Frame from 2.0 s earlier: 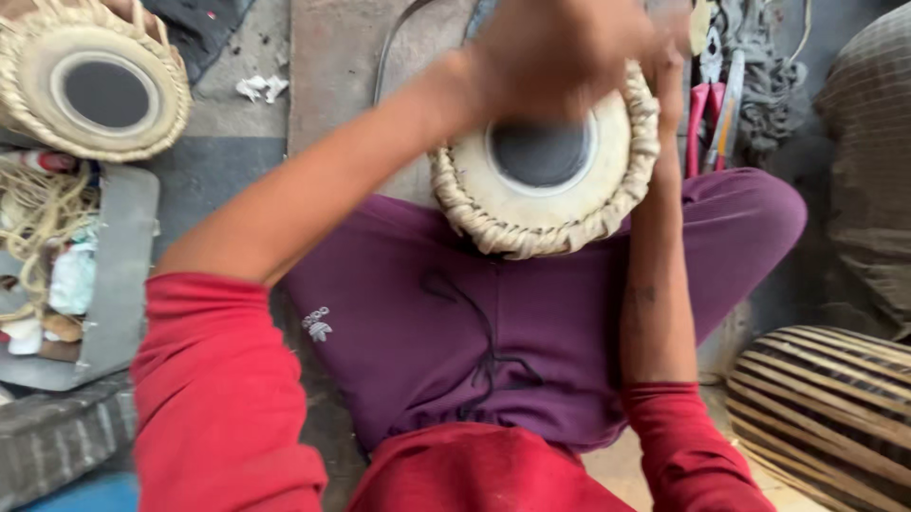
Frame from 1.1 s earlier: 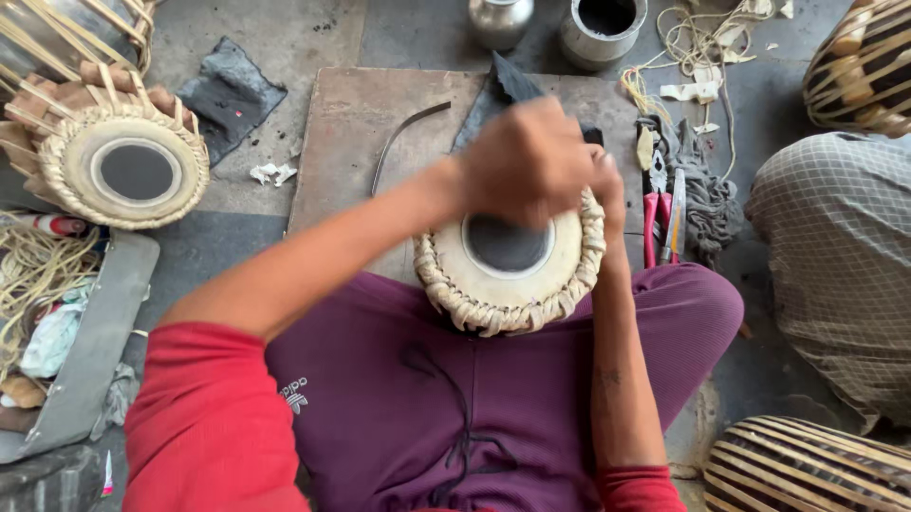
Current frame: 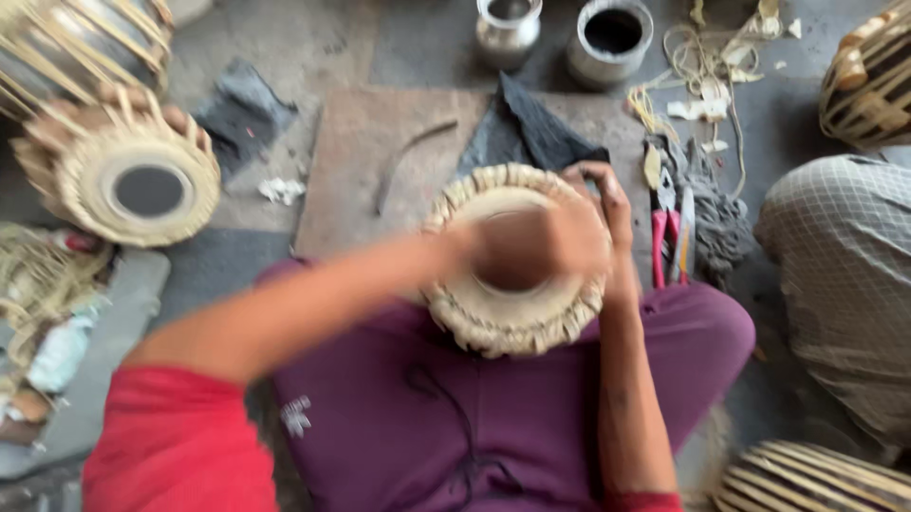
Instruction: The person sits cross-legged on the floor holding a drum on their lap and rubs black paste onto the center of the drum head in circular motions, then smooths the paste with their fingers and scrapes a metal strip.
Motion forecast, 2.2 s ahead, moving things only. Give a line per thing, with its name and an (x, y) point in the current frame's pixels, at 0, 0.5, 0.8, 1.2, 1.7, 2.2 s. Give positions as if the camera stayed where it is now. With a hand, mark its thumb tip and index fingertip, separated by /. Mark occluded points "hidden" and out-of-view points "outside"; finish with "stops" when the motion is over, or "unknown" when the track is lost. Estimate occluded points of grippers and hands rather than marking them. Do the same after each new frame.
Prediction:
left hand: (598, 256)/(632, 242) (621, 312)/(657, 308) (619, 278)/(654, 268) (584, 209)/(612, 191) (629, 307)/(661, 304) (601, 238)/(630, 226)
right hand: (585, 185)/(577, 171) (610, 178)/(582, 171) (614, 181)/(586, 171) (612, 191)/(592, 181) (565, 201)/(555, 178) (602, 182)/(591, 169)

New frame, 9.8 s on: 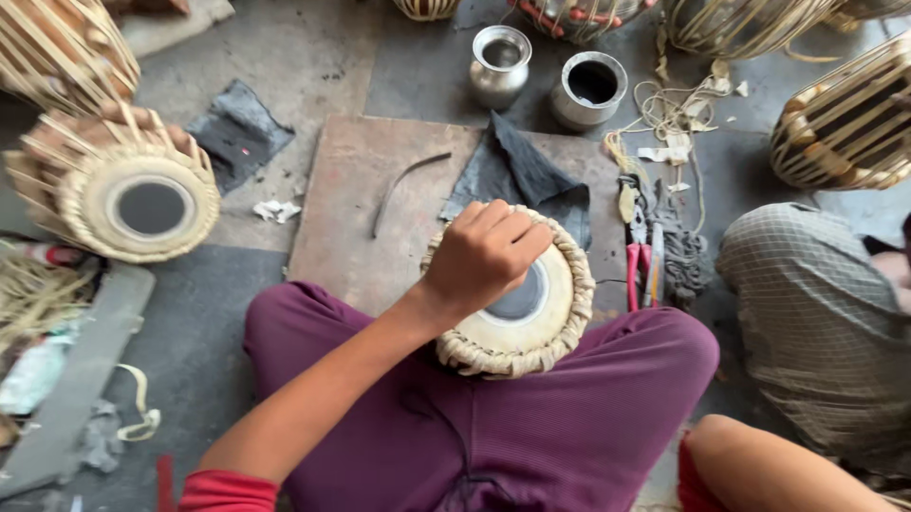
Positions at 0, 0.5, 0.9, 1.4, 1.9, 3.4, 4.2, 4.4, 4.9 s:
tabla drum with braided rim: (507, 290) (505, 291) (504, 292) (500, 293) (482, 257) (489, 251) (499, 266) (528, 292) (521, 293)
left hand: (524, 239)/(529, 246) (543, 280)/(545, 278) (548, 254)/(543, 259) (526, 224)/(523, 229) (518, 216)/(517, 219) (540, 171)/(544, 171) (500, 186)/(504, 182) (521, 221)/(521, 202) (496, 239)/(461, 255)
right hand: (890, 395)/(889, 385) (845, 365)/(853, 364) (763, 231)/(786, 226) (599, 272)/(567, 235) (579, 265)/(555, 244) (581, 240)/(560, 223) (597, 271)/(579, 247) (608, 289)/(594, 263) (604, 313)/(608, 287)

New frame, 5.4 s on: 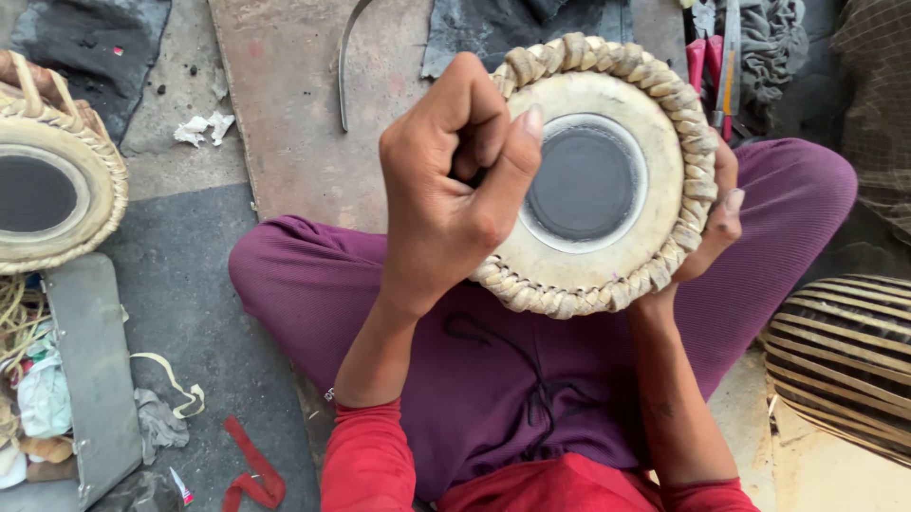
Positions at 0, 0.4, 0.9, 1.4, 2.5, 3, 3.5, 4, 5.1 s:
tabla drum with braided rim: (584, 176) (584, 179) (574, 177) (583, 181) (568, 198) (576, 194) (580, 192) (582, 188) (575, 183)
smooth black polishing stone: (470, 171) (488, 173) (515, 182) (659, 173) outside hidden hidden hidden hidden
left hand: (536, 116)/(479, 167) (549, 134)/(508, 102) (422, 98)/(398, 39) (527, 112)/(517, 52) (496, 110)/(508, 64) (501, 118)/(492, 62) (497, 103)/(486, 53) (485, 96)/(484, 57) (495, 102)/(501, 75)
right hand: (747, 193)/(699, 127) (762, 192)/(708, 127) (533, 207)/(535, 113) (715, 24)/outside (524, 81)/outside (489, 164)/(495, 90) (456, 255)/(447, 196) (455, 277)/(448, 223) (456, 277)/(453, 233)

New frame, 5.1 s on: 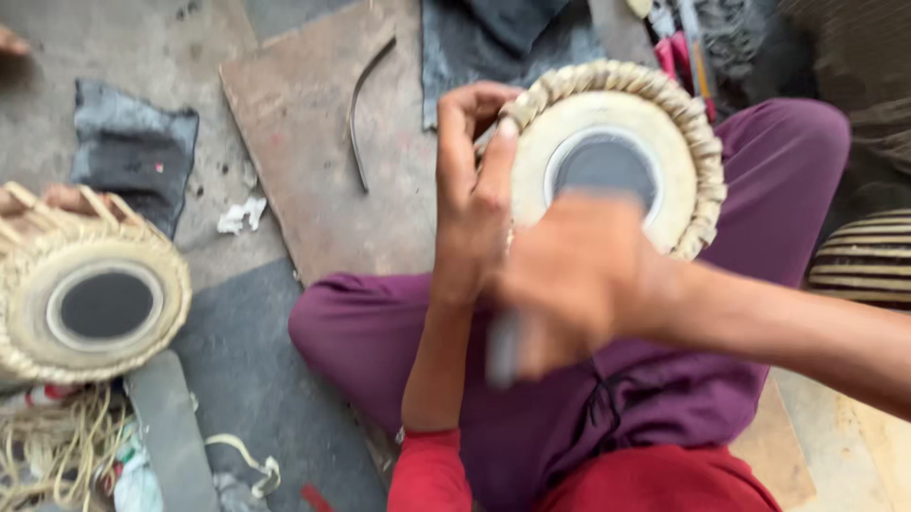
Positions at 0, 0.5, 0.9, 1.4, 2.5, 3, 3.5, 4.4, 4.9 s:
tabla drum with braided rim: (601, 179) (607, 187) (593, 184) (591, 180) (590, 184) (609, 186) (616, 193) (622, 186) (637, 159)
left hand: (507, 125)/(507, 102) (495, 124)/(496, 99) (496, 144)/(490, 106) (510, 145)/(472, 105) (514, 143)/(488, 110) (523, 145)/(500, 110) (506, 126)/(499, 120) (542, 130)/(533, 80) (567, 235)/(512, 187)
right hand: (509, 291)/(498, 249) (526, 186)/(527, 140) (501, 263)/(494, 227) (512, 290)/(505, 257) (502, 295)/(495, 264) (543, 214)/(545, 186) (561, 136)/(566, 110) (553, 282)/(554, 260) (647, 63)/(651, 53)

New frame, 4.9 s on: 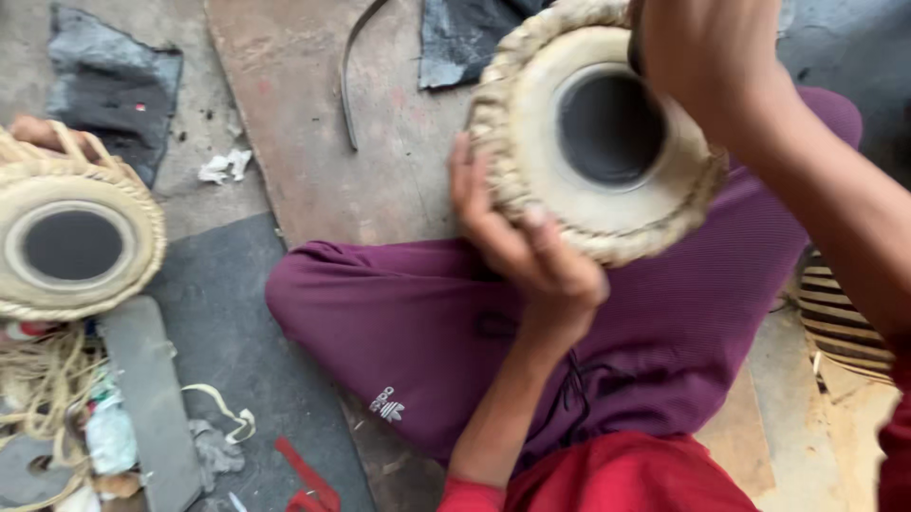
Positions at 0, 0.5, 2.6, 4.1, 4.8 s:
tabla drum with braided rim: (601, 131) (662, 92) (644, 96) (564, 154) (569, 172)
smooth black polishing stone: (638, 54) outside hidden hidden hidden
left hand: (523, 206)/(476, 152) (640, 136)/(589, 102) (614, 165)/(581, 136) (485, 236)/(464, 232) (524, 261)/(475, 222)
right hand: (620, 28)/(628, 17) outside outside outside (750, 19)/(684, 40)

